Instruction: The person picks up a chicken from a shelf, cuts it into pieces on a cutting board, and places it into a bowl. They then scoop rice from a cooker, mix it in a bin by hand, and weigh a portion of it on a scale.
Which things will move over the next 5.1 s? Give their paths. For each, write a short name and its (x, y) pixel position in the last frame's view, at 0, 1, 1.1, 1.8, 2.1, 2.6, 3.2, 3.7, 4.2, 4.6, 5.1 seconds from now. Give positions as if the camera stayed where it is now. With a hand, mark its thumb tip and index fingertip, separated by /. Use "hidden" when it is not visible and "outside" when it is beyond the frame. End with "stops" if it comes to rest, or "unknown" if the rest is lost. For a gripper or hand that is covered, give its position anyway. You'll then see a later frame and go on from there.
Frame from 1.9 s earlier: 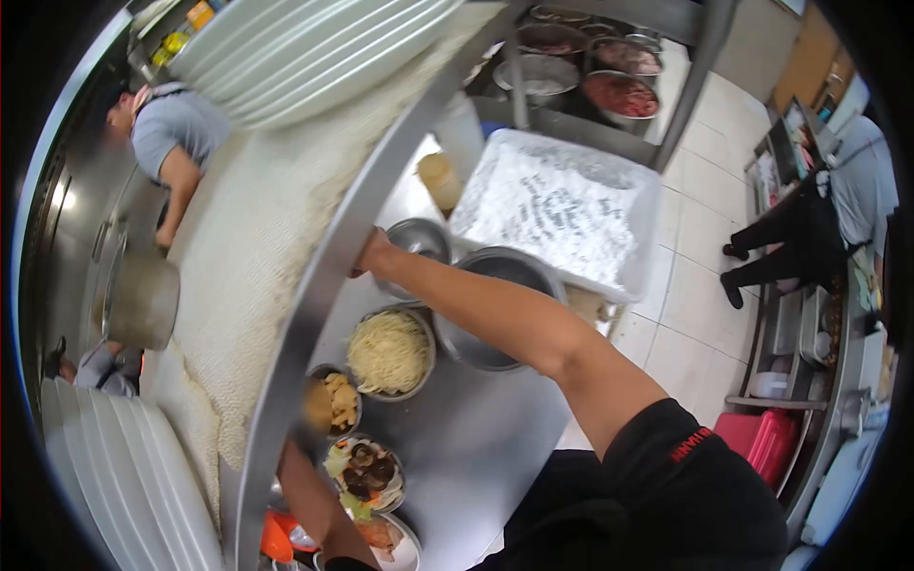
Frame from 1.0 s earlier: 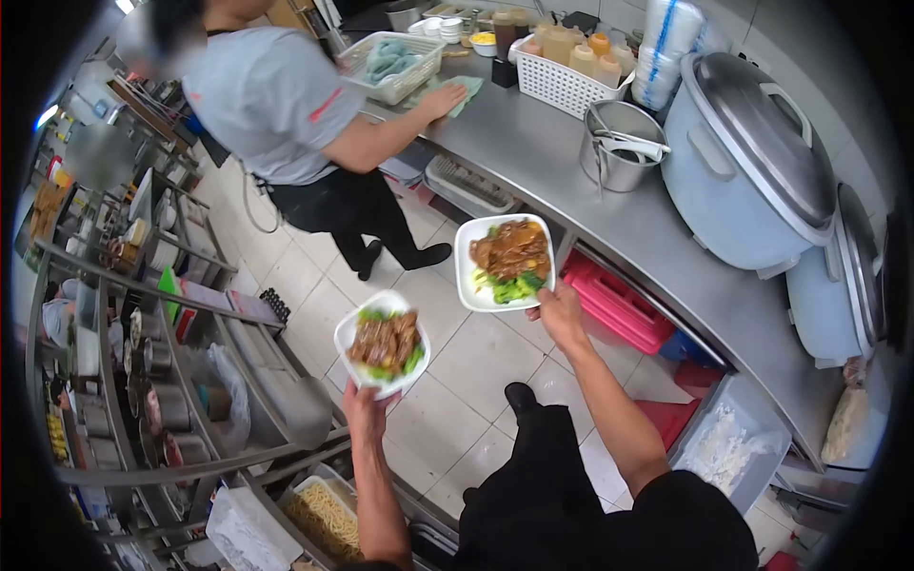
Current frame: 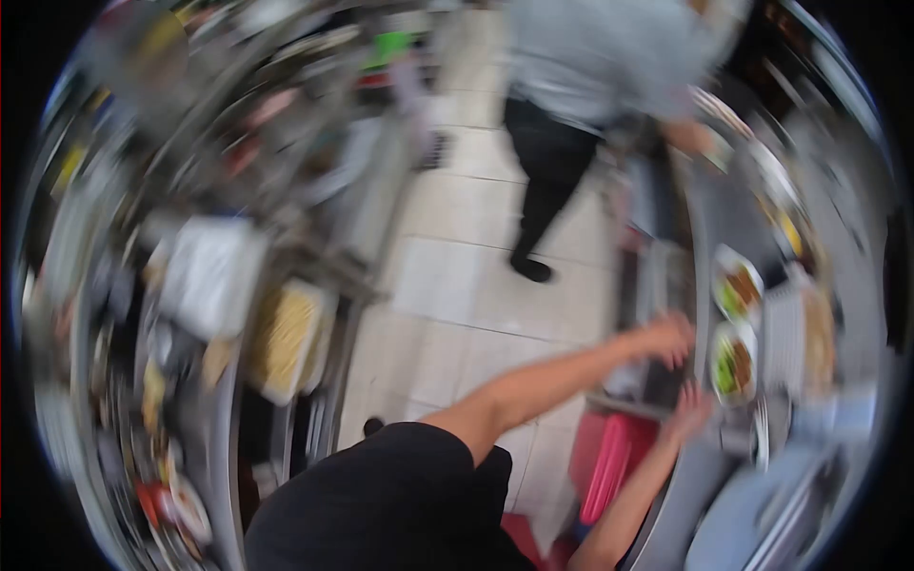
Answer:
steel bowl of mushrooms and vegetables: hidden (166, 448) (162, 444) (152, 418) (147, 407) (141, 389) stops
steel bowl of noodles: hidden (153, 381) (149, 377) (144, 357) (143, 348) (140, 334) stops
steel mixing bowl: (173, 343) (173, 343) (173, 343) (173, 343) (173, 343) (173, 343) (157, 352) (193, 450) (205, 469) stops
left hand: (675, 330)/(684, 338) (170, 459)/(170, 459) (168, 455)/(168, 454) (150, 410)/(151, 405) (150, 398)/(152, 392) (164, 417)/(170, 414) (151, 377)/(159, 381) (199, 472)/(206, 470) (232, 485)/(237, 481) (230, 483)/(240, 477) (233, 481)/(238, 471)
right hand: (702, 392)/(697, 381) (171, 383)/(175, 380) (167, 379)/(171, 376) (151, 331)/(155, 329) (153, 339)/(157, 336) (150, 416)/(151, 409) (160, 381)/(154, 379) (148, 411)/(137, 403) (176, 450)/(169, 446) (192, 464)/(186, 461) (184, 454)/(178, 449)

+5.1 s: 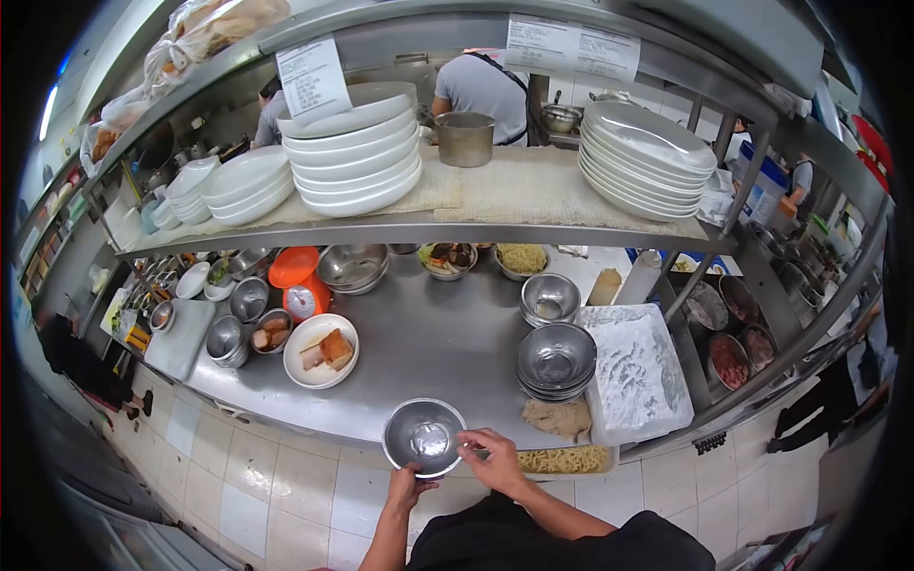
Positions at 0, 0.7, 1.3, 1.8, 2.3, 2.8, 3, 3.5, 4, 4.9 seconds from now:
steel mixing bowl: (424, 437) (431, 432) (435, 446) (421, 465) (335, 559) outside hidden hidden hidden hidden
left hand: (418, 461)/(426, 457) (426, 460)/(431, 456) (424, 474)/(427, 468) (414, 490)/(418, 485) outside outside unknown
right hand: (461, 446)/(460, 431) (489, 419)/(485, 406) (480, 427)/(478, 415) (447, 435)/(442, 424) (318, 505)/(310, 498) outside outside outside outside unknown

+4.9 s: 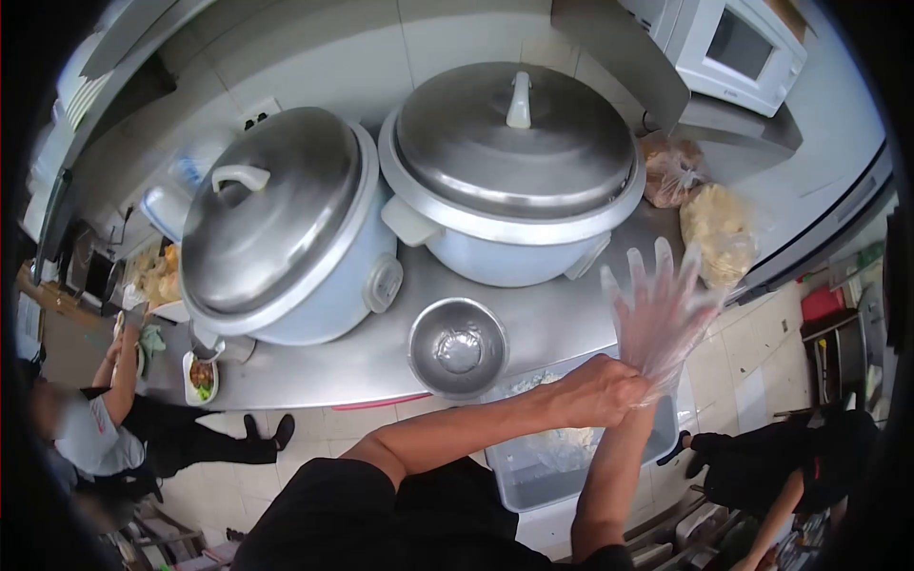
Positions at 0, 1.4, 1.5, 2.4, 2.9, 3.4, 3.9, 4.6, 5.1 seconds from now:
steel mixing bowl: (457, 347) (457, 347) (457, 347) (457, 347) (457, 347) (457, 347) (457, 347) (457, 347) (432, 365)
steel rice cooker lid with white handle: (514, 138) (506, 123) (511, 126) (500, 194) stops
steel rice cooker lid with white handle: (269, 210) (269, 210) (269, 210) (269, 210) (306, 115) (487, 110) (488, 123) (495, 126) (495, 126)
white rice paddle: hidden hidden hidden (212, 342) (212, 342) (212, 342) (212, 342) (187, 348) (163, 257)
left hand: (621, 397)/(623, 390) (376, 391)/(367, 402) (370, 391)/(362, 402) (362, 403)/(358, 413) (344, 428)/(344, 438) (398, 401)/(396, 402) (323, 412)/(324, 416) (190, 346)/(190, 336) (155, 288)/(164, 286)
right hand: (719, 297)/(690, 252) (543, 76)/(542, 74) (548, 77)/(545, 75) (229, 166)/(253, 128) (291, 55)/(294, 39) (454, 48)/(477, 27) (475, 61)/(486, 42) (506, 343)/(536, 332) (459, 392)/(461, 390)

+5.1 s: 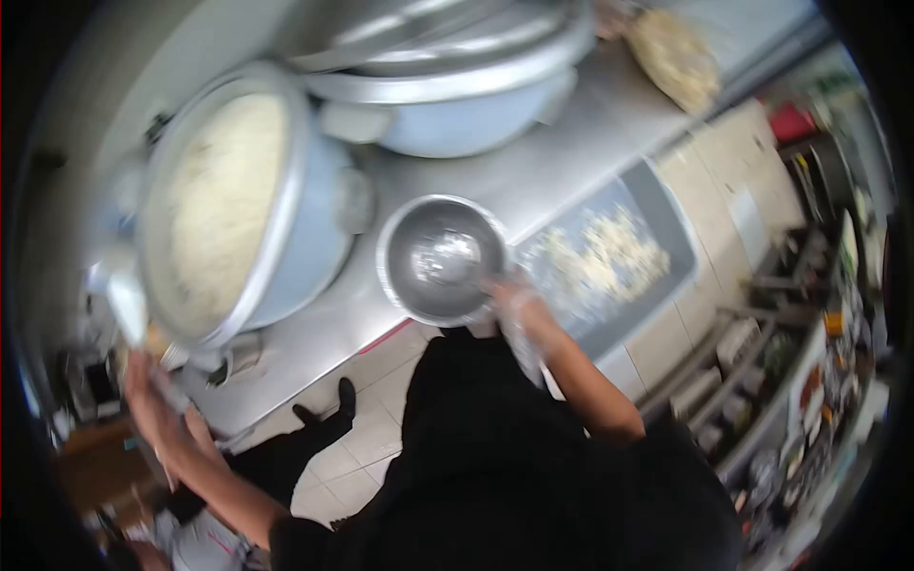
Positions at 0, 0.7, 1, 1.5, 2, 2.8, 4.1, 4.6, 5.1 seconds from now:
steel mixing bowl: (443, 260) (376, 229) (358, 235) (351, 241) (354, 245) (355, 251) (378, 235) (396, 235) (385, 235)
white rice paddle: (129, 314) (242, 170) (259, 190) (189, 142) (233, 152) (261, 148) (183, 144) (263, 149) (178, 168)
left hand: (138, 350)/(145, 342) (240, 174)/(232, 188) (249, 209)/(242, 221) (182, 155)/(180, 161) (224, 159)/(218, 163) (252, 153)/(244, 161) (183, 163)/(182, 166) (251, 152)/(248, 159) (172, 186)/(171, 194)
right hand: (481, 277)/(481, 275) (423, 287)/(414, 260) (408, 280)/(416, 249) (399, 276)/(413, 248) (396, 285)/(410, 257) (399, 290)/(417, 256) (427, 280)/(443, 255) (445, 293)/(440, 277) (432, 280)/(451, 258)

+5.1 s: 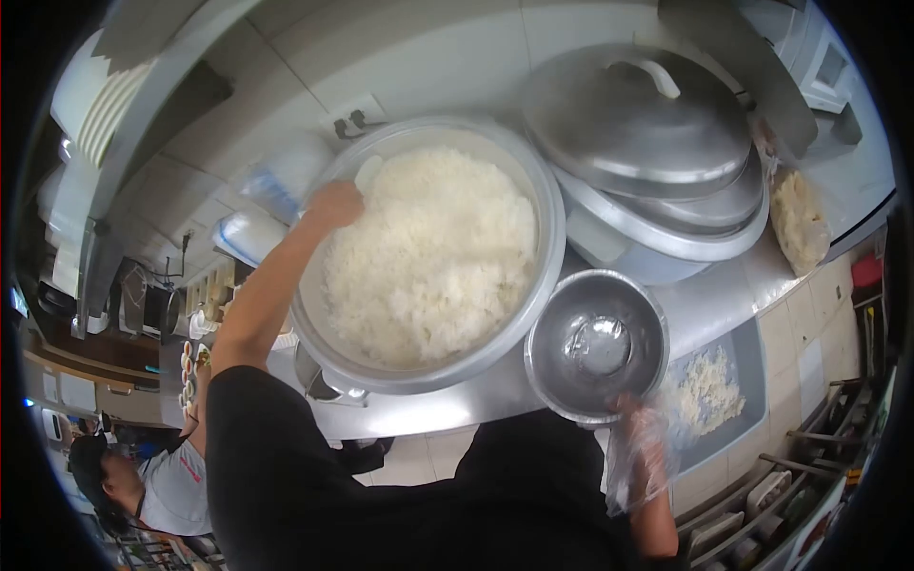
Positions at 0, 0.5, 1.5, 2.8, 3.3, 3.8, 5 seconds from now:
steel mixing bowl: (596, 347) (577, 344) (715, 435) (648, 443) (606, 439) (627, 432) (627, 384)
white rice paddle: (366, 177) (389, 227) (544, 245) (301, 401) hidden hidden hidden
left hand: (354, 192)/(346, 197) (372, 255)/(362, 258) (541, 297)/(537, 282) (310, 420)/(301, 419) (563, 456)/(559, 440) (622, 447)/(619, 435) (628, 401)/(619, 400)
right hand: (612, 391)/(623, 376) (597, 406)/(594, 396) (710, 469)/(707, 467) (665, 467)/(660, 459) (635, 460)/(633, 443) (622, 440)/(627, 423) (674, 392)/(670, 381)

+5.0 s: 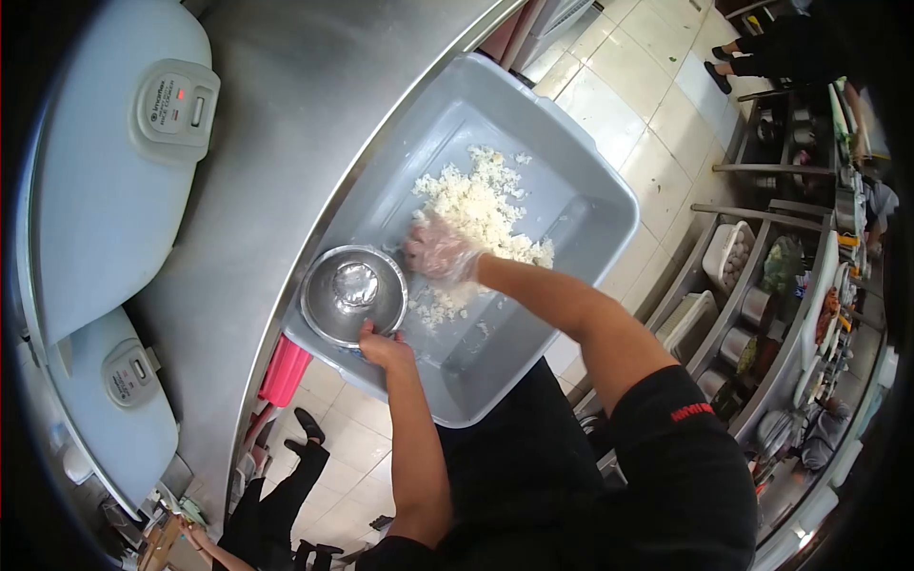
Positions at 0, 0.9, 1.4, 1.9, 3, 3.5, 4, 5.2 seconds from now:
steel mixing bowl: (354, 295) (370, 278) (388, 279) (381, 275) (378, 267) (402, 278) (358, 288) (391, 299)
left hand: (362, 321)/(365, 316) (366, 305)/(365, 300) (387, 310)/(383, 296) (379, 303)/(367, 298) (381, 300)/(376, 284) (400, 310)/(397, 297) (360, 326)/(351, 309) (367, 336)/(366, 309)
right hand: (423, 266)/(410, 252) (544, 219)/(544, 187) (429, 289)/(418, 253) (545, 230)/(531, 212) (542, 202)/(538, 189) (413, 261)/(409, 229) (398, 253)/(399, 207) (472, 298)/(455, 290)

